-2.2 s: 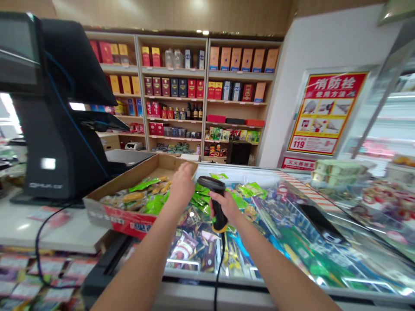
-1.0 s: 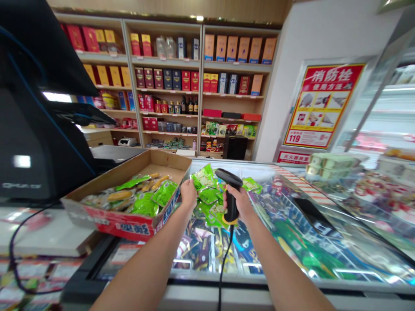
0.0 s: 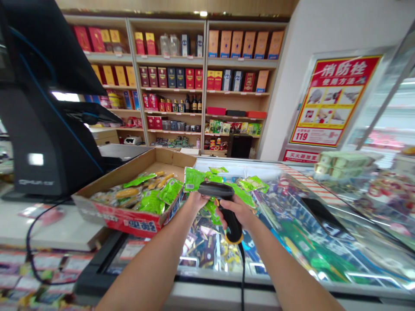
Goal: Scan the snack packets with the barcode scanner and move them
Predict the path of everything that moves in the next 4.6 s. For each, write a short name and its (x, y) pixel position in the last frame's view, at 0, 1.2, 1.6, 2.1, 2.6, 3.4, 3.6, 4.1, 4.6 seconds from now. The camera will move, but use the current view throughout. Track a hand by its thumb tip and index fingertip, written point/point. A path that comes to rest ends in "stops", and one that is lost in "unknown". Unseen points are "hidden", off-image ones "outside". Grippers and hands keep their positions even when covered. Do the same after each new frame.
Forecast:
black barcode scanner: (224, 204) (186, 202) (236, 188) (237, 190) (238, 191) (237, 195) (237, 195) (227, 194) (185, 205)
green snack packet: (194, 180) hidden (116, 186) stops
green snack packet: hidden hidden hidden (202, 179) (209, 176) (205, 181) (204, 182) (198, 170) (148, 180)
right hand: (219, 202)/(218, 205) (176, 201)/(182, 211) (229, 183)/(229, 188) (231, 185)/(231, 191) (232, 186)/(232, 191) (229, 191)/(232, 196) (229, 191)/(231, 195) (219, 188)/(219, 193) (174, 201)/(182, 213)

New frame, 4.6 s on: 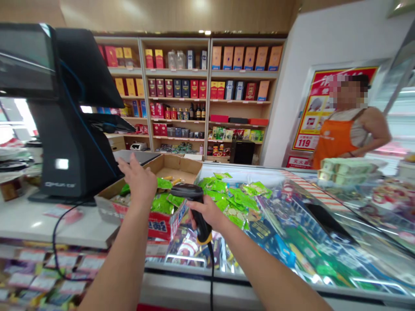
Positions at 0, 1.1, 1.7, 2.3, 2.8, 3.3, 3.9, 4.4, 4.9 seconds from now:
black barcode scanner: (195, 206) (242, 195) (244, 194) (241, 197) (241, 198) (228, 192) (222, 196) (240, 198) (240, 198)
green snack packet: hidden (213, 186) (214, 177) (209, 181) (208, 181) (196, 159) (158, 186) stops
left hand: (149, 170)/(138, 155) (219, 200)/(214, 196) (218, 182)/(211, 182) (218, 186)/(210, 186) (217, 187)/(211, 186) (196, 166)/(194, 164) (192, 174)/(193, 166) unknown
right hand: (186, 202)/(192, 213) (237, 190)/(238, 197) (239, 189)/(239, 195) (235, 191)/(235, 196) (234, 192)/(235, 198) (220, 187)/(221, 193) (215, 189)/(217, 195) (234, 193)/(236, 200) (233, 192)/(236, 201)

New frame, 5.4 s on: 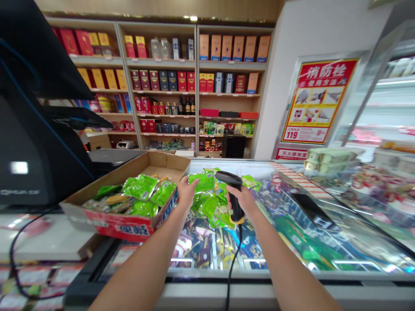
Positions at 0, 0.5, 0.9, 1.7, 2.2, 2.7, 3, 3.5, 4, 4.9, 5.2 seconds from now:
black barcode scanner: (232, 191) (231, 193) (230, 193) (182, 201) (229, 191) (228, 192) (228, 191) (231, 192) (230, 194) (183, 203) (223, 187)
green snack packet: (201, 181) (201, 182) (203, 181) (136, 188) stops
green snack packet: hidden hidden hidden hidden hidden (198, 184) (202, 183) (200, 182) (199, 183) (147, 203) (147, 203)
left hand: (201, 178)/(195, 178) (200, 178)/(195, 178) (201, 178)/(197, 178) (133, 172)/(120, 152) (194, 198)/(196, 196) (193, 194)/(195, 184) (198, 180)/(195, 180) (191, 178)/(191, 179) (191, 179)/(191, 180) (133, 177)/(121, 156) (198, 176)/(198, 165)
right hand: (226, 186)/(228, 195) (223, 189)/(226, 196) (222, 189)/(224, 194) (171, 198)/(177, 207) (223, 185)/(225, 192) (221, 187)/(224, 199) (223, 186)/(223, 192) (224, 188)/(223, 191) (223, 189)/(225, 194) (172, 201)/(179, 210) (216, 183)/(218, 190)

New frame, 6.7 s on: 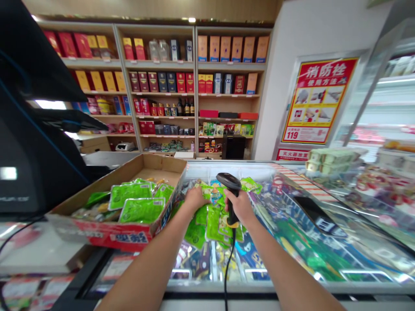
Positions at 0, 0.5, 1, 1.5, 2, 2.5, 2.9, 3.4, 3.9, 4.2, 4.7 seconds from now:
black barcode scanner: (231, 194) (231, 193) (225, 202) (223, 204) (219, 201) (184, 207) (220, 195) (228, 198) (227, 198) (228, 197) (231, 199)
green snack packet: (206, 192) (203, 178) (202, 179) (201, 180) (190, 163) (159, 192) stops
green snack packet: hidden hidden hidden hidden hidden hidden hidden (198, 190) (208, 199) (206, 195) (198, 187)
left hand: (209, 202)/(201, 193) (201, 182)/(202, 179) (202, 190)/(199, 185) (202, 190)/(197, 186) (181, 169)/(181, 172) (128, 179)/(114, 162) (188, 210)/(190, 211) (193, 198)/(195, 198) (205, 206)/(197, 202) (201, 204)/(196, 193) (193, 196)/(186, 186)
right hand: (222, 189)/(227, 198) (224, 189)/(226, 199) (217, 198)/(220, 208) (214, 201)/(219, 208) (210, 198)/(213, 207) (173, 207)/(180, 219) (212, 192)/(214, 199) (221, 191)/(222, 198) (220, 192)/(222, 199) (221, 192)/(222, 197) (222, 195)/(226, 201)

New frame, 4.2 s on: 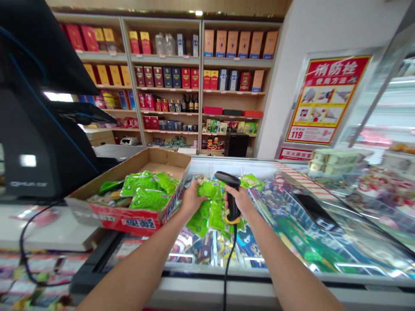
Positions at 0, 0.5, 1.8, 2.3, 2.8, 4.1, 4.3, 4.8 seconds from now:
black barcode scanner: (231, 191) (233, 193) (192, 188) (225, 187) (232, 190) (233, 193) (232, 192) (205, 188)
green snack packet: (209, 189) (201, 181) (147, 172) (143, 180) (143, 180) (143, 180) (143, 180) hidden
green snack packet: hidden hidden hidden hidden (203, 189) (201, 181) (202, 180) (175, 164)
left hand: (204, 197)/(199, 187) (196, 189)/(190, 180) (144, 175)/(134, 164) (194, 188)/(199, 184) (194, 194)/(196, 190) (193, 178)/(191, 176) (195, 180)/(193, 179) (164, 165)/(159, 164)
right hand: (224, 186)/(225, 191) (225, 188)/(228, 195) (183, 183)/(186, 189) (219, 182)/(220, 187) (224, 185)/(227, 192) (224, 188)/(227, 192) (223, 188)/(226, 192) (196, 184)/(200, 189)

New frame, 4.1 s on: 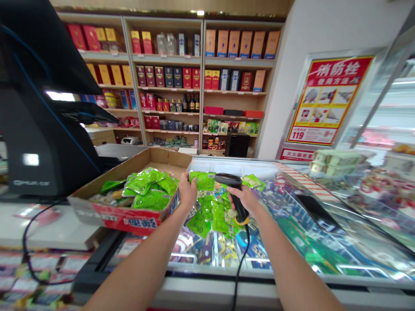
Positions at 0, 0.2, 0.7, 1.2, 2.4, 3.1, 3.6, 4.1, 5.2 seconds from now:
black barcode scanner: (234, 194) (234, 193) (207, 188) (208, 189) (234, 191) (234, 193) (231, 189) (192, 187) (233, 194)
green snack packet: (202, 181) (203, 180) (176, 164) (145, 180) (145, 180) (145, 180) (145, 180) hidden hidden
green snack packet: hidden hidden hidden hidden (203, 179) (203, 179) (208, 175) (160, 176) (157, 188)
green snack packet: (200, 221) (200, 221) (200, 221) (200, 221) (200, 221) (200, 221) (200, 221) (200, 221) (212, 198)
left hand: (194, 178)/(192, 176) (196, 180)/(194, 179) (166, 165)/(161, 164) (177, 174)/(181, 166) (198, 178)/(194, 177) (197, 178)/(194, 177) (202, 175)/(198, 175) (147, 171)/(142, 164) (204, 212)/(200, 198)
right hand: (226, 189)/(229, 193) (225, 188)/(228, 192) (198, 184)/(202, 189) (199, 184)/(202, 189) (227, 185)/(228, 190) (226, 187)/(228, 192) (224, 183)/(225, 189) (182, 184)/(187, 191) (226, 187)/(227, 192)

